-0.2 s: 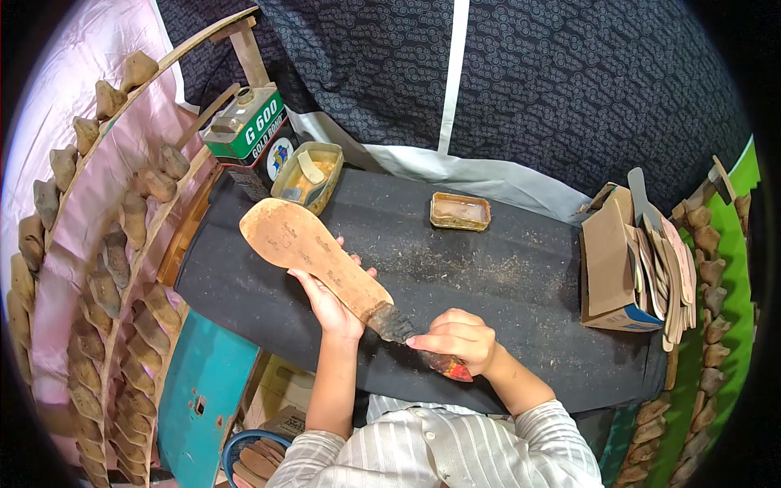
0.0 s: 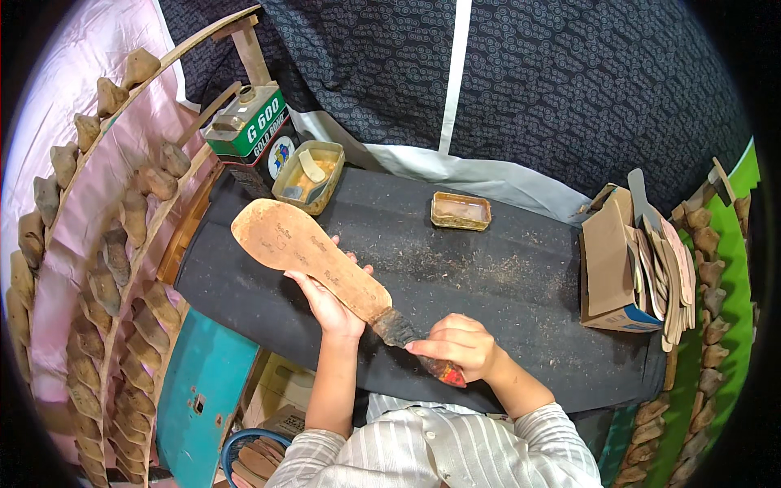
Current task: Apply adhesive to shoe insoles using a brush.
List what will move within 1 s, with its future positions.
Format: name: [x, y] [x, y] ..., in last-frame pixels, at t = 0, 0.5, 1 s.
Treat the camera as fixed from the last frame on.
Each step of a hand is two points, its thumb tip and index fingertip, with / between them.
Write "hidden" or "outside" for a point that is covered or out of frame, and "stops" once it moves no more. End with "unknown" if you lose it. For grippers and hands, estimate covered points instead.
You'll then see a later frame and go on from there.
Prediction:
glue brush with red handle: [416, 346] [436, 329] [433, 324]
right hand: [427, 357]/[414, 343] [439, 344]/[431, 325] [440, 337]/[433, 320]

